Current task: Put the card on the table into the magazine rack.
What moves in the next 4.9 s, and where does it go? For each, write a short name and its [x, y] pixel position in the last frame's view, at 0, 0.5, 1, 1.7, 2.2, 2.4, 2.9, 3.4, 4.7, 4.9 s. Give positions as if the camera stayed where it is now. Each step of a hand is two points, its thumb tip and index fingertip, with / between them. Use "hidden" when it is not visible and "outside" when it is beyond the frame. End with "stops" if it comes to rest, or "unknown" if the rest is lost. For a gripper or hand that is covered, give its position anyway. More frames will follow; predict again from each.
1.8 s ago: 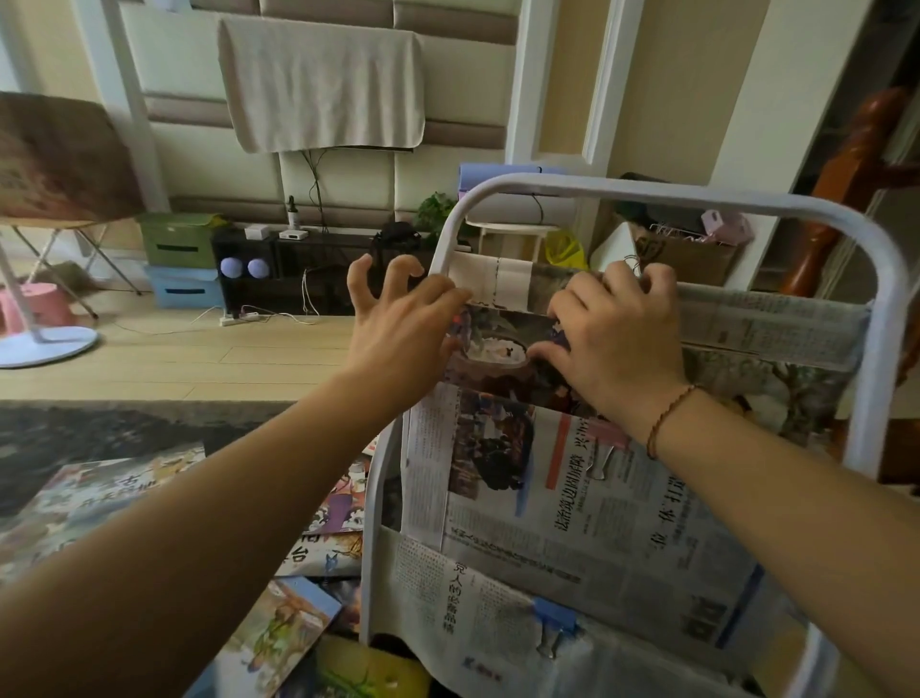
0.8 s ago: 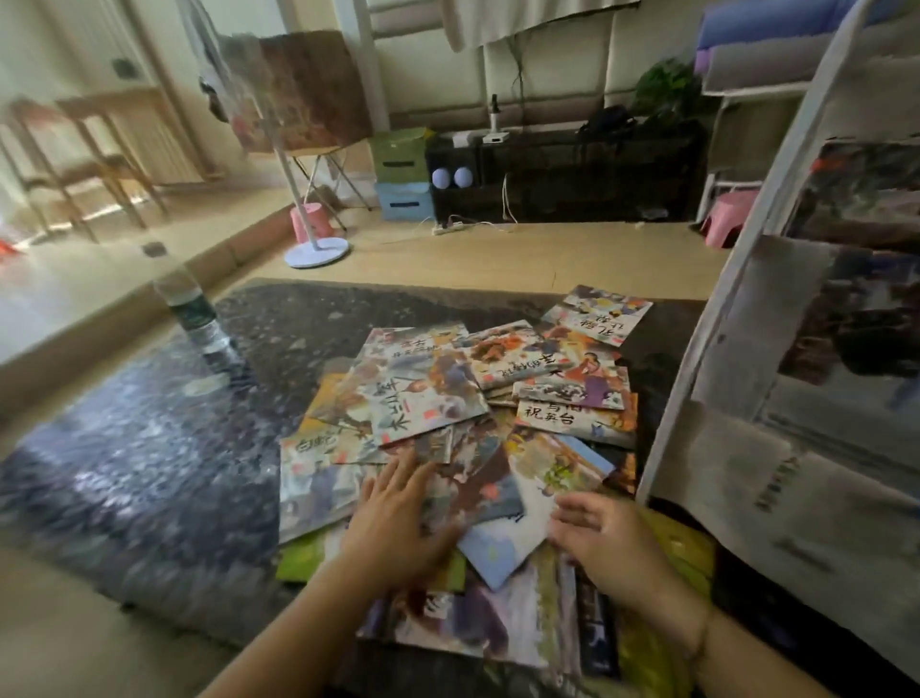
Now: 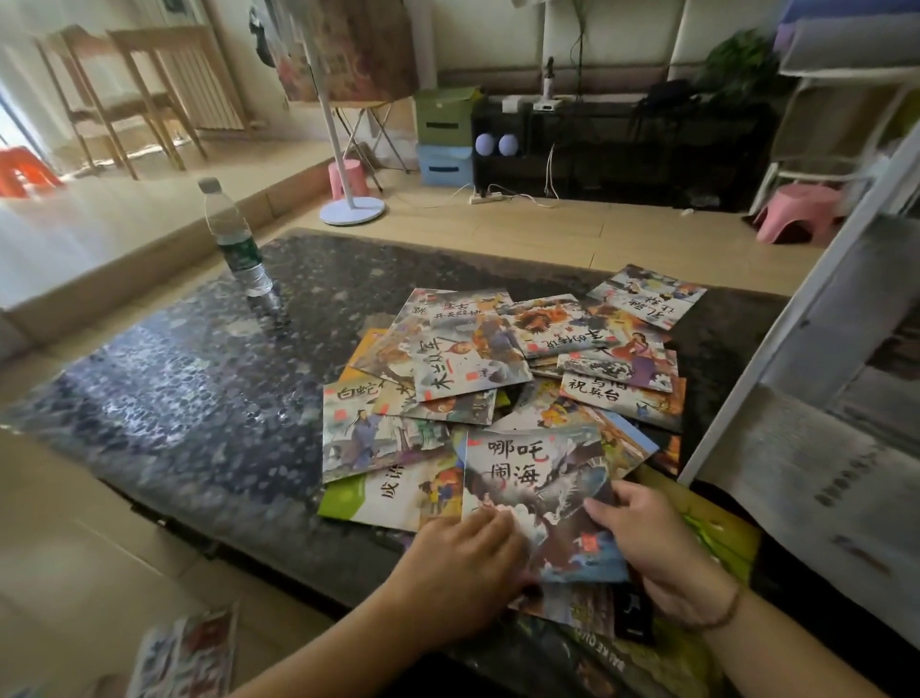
Nezha (哪吒闹海) picture booklet: [538, 501] [672, 499] outside outside outside outside hidden hidden hidden outside
Yu the Great (大禹治水) picture booklet: [438, 404] hidden hidden hidden hidden hidden hidden [439, 421] [711, 633] outside
left hand: [530, 567]/[521, 535] [580, 545]/[585, 543] outside outside outside outside [492, 429]/[487, 401] [469, 454]/[462, 419] [615, 639]/[632, 676] [679, 678]/outside
right hand: [582, 499]/[571, 497] [731, 527]/[736, 491] outside outside outside outside [615, 466]/[612, 414] [512, 416]/[514, 428] [821, 681]/[782, 665] outside/[854, 670]

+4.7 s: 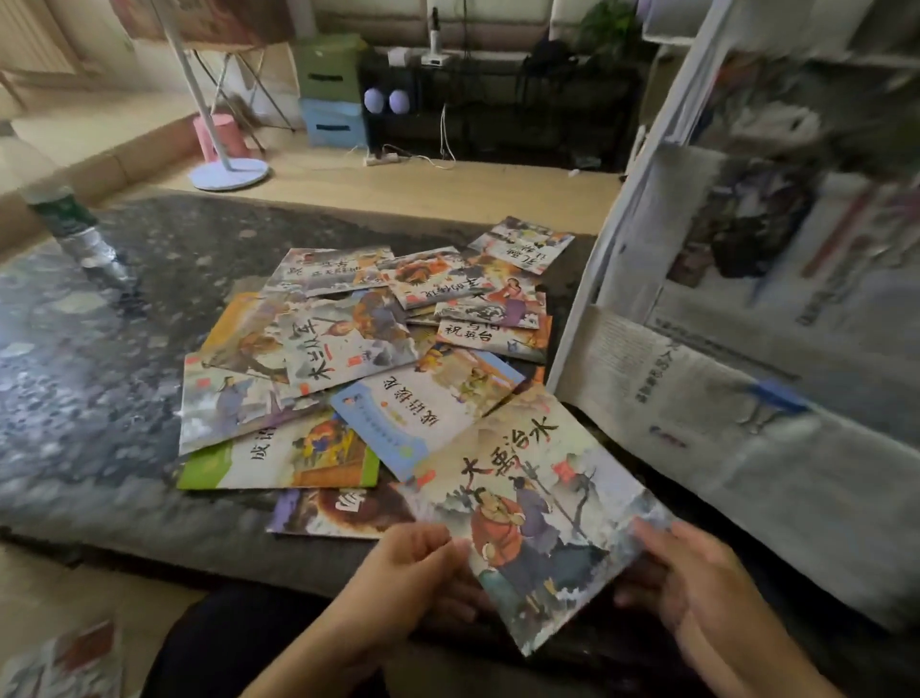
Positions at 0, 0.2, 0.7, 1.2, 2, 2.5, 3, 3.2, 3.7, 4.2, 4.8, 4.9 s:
Yu the Great (大禹治水) picture booklet: [529, 511] [602, 572] [684, 546] [695, 542] [787, 273] [858, 85] [834, 31] [793, 104] [786, 119] [786, 109] stops
blue and white idiom book (成语接龙): [424, 403] [424, 403] [424, 403] [424, 403] [424, 403] [424, 403] [424, 403] [424, 403] [424, 403] [427, 385] [341, 427] [335, 424]
left hand: [470, 541]/[481, 567] [516, 558]/[526, 601] [596, 575]/[581, 587] [607, 579]/[599, 587] [675, 321]/[691, 329] [721, 157]/[732, 165] [775, 36]/outside [733, 100]/outside [687, 119]/[692, 22] [450, 452]/[427, 438] [335, 451]/[355, 447] [335, 452]/[348, 414]
right hand: [621, 534]/[599, 530] [683, 533]/[651, 522] [773, 515]/[770, 476] [784, 515]/[787, 468] outside outside outside [895, 70]/outside [891, 82]/outside [495, 412]/[511, 404] [452, 351]/[474, 304] [459, 348]/[472, 311]

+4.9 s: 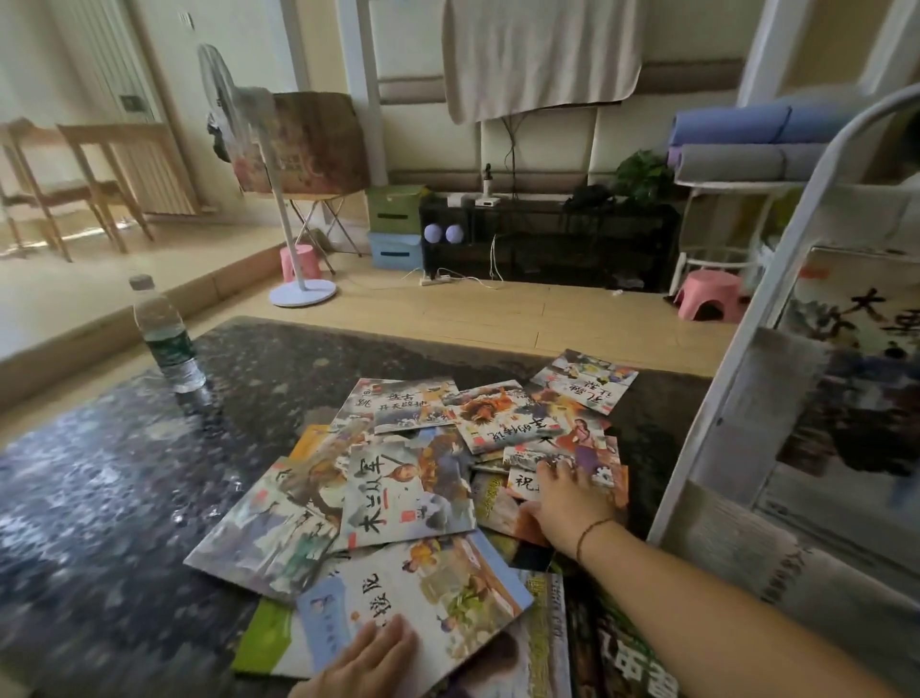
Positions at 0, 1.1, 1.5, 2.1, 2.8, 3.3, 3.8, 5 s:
Butterfly Lovers (梁山伯与祝英台) picture booklet: [561, 484] outside outside [673, 611] outside outside outside outside
Nüwa (女娲补天) picture booklet: [565, 448] [537, 623] [609, 649] [609, 649] [609, 649] [609, 649] hidden [559, 640]
blue and white idiom book (成语接龙): [414, 612] [410, 635] stops
left hand: [411, 645]/[422, 589] outside [316, 677]/[358, 665] [604, 675]/[610, 675] [894, 587]/[757, 488] outside outside [606, 697]/[539, 587]
right hand: [534, 502]/[546, 458] outside outside/[418, 635] [730, 650]/[717, 629] outside outside outside [623, 650]/[615, 615]

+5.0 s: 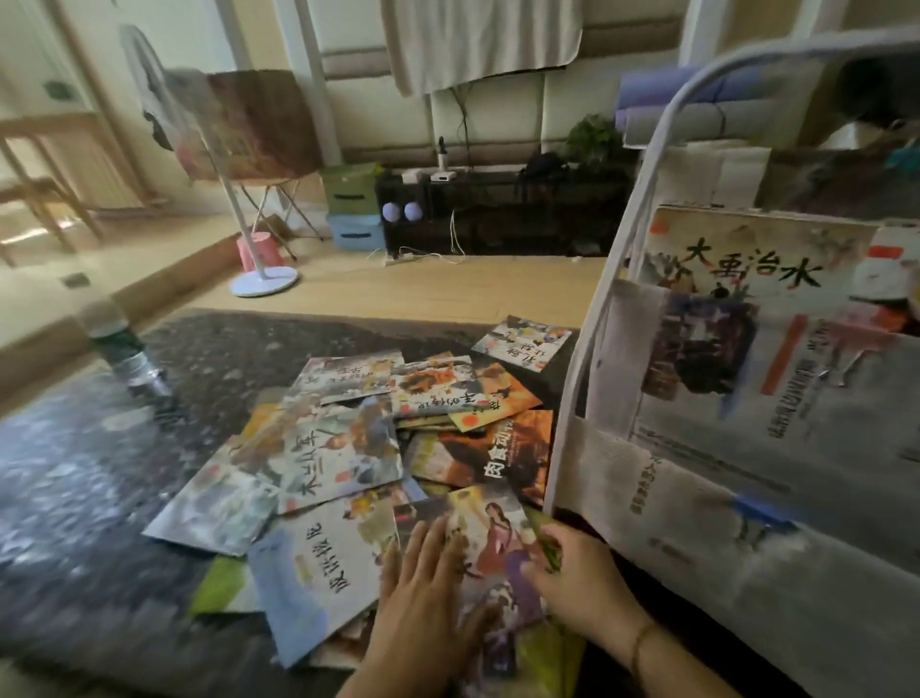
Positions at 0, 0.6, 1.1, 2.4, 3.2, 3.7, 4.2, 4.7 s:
Nüwa (女娲补天) picture booklet: [477, 558] [522, 477] [600, 468] [792, 168] [721, 257] [714, 262] [723, 251] [723, 251]
blue and white idiom book (成语接龙): [331, 564] [331, 564] [331, 564] [331, 564] [331, 564] [331, 564] [352, 557] [281, 532]
Mulan (木兰从军) picture booklet: [338, 453] [338, 453] [338, 453] [338, 453] [338, 453] [338, 453] [333, 446] [249, 467]
left hand: [503, 592]/[459, 518] [453, 536]/[433, 498] [518, 512]/[524, 506] [692, 221]/[679, 150] [671, 263]/[679, 200] [593, 381]/[589, 327] [399, 503]/[374, 455] [326, 519]/[289, 461]
right hand: [520, 556]/[519, 532] [582, 473]/[582, 460] [687, 395]/[702, 327] [810, 124]/[841, 27] [755, 266]/[782, 206] [759, 249]/[786, 202] [624, 330]/[619, 292] [412, 431]/[424, 379]

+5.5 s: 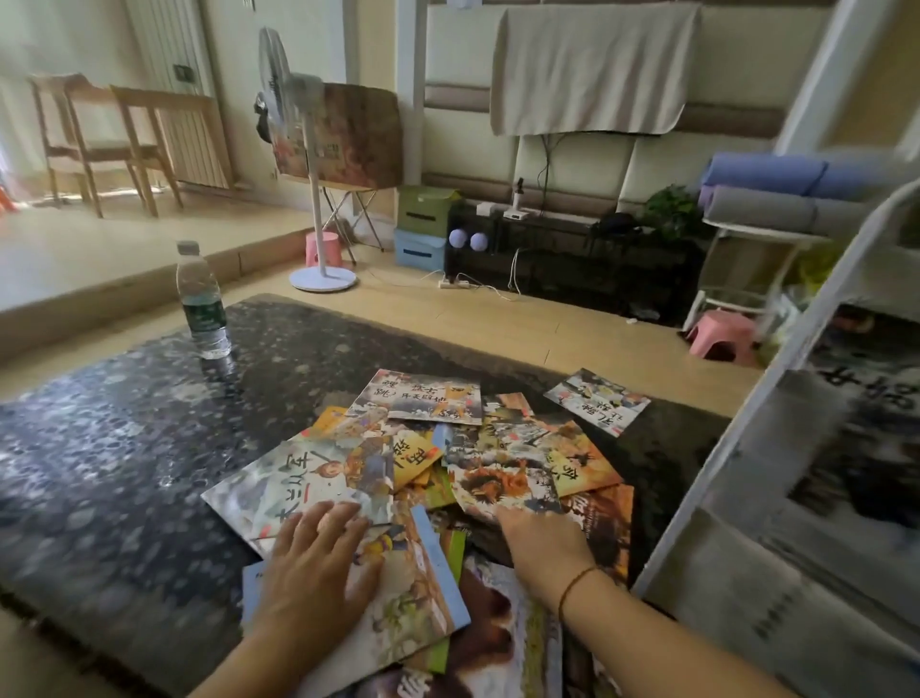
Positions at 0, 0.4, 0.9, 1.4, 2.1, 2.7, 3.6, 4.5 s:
Legend of Nian (年的传说) picture booklet: [503, 482] [492, 493] [622, 624] [832, 641] outside outside outside hidden
left hand: [384, 554]/[365, 542] [525, 626]/[518, 557] [592, 614]/[590, 622] [689, 644]/[704, 635] outside outside outside [423, 506]/[400, 458]
right hand: [521, 523]/[502, 509] [517, 519]/[503, 417] [681, 586]/[650, 523] [919, 579]/[885, 545] outside outside outside [547, 526]/[549, 469]

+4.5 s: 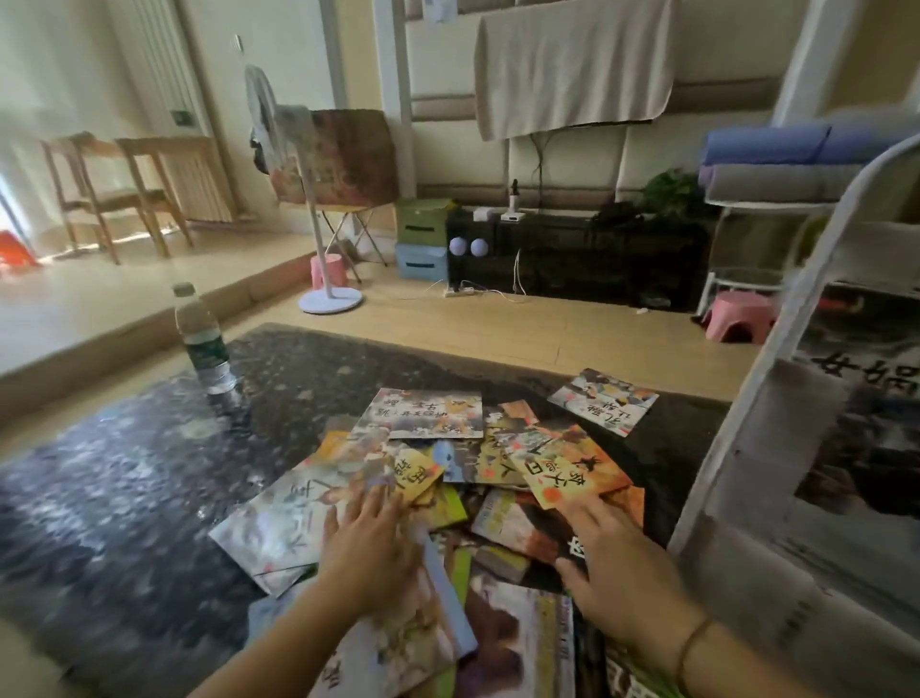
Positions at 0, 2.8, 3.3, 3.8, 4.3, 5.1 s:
Kong Rong (孔融让梨) picture booklet: [604, 400] [530, 670] outside outside outside outside
Mulan (木兰从军) picture booklet: [323, 504] [401, 553] [401, 553] [401, 553] hidden hidden
left hand: [425, 528]/[400, 480] [505, 562]/[491, 573] [571, 666]/[571, 621] outside outside [899, 325]/[874, 218]
right hand: [549, 544]/[548, 482] [634, 643]/[622, 627] outside/[756, 657] outside/[918, 568] outside outside

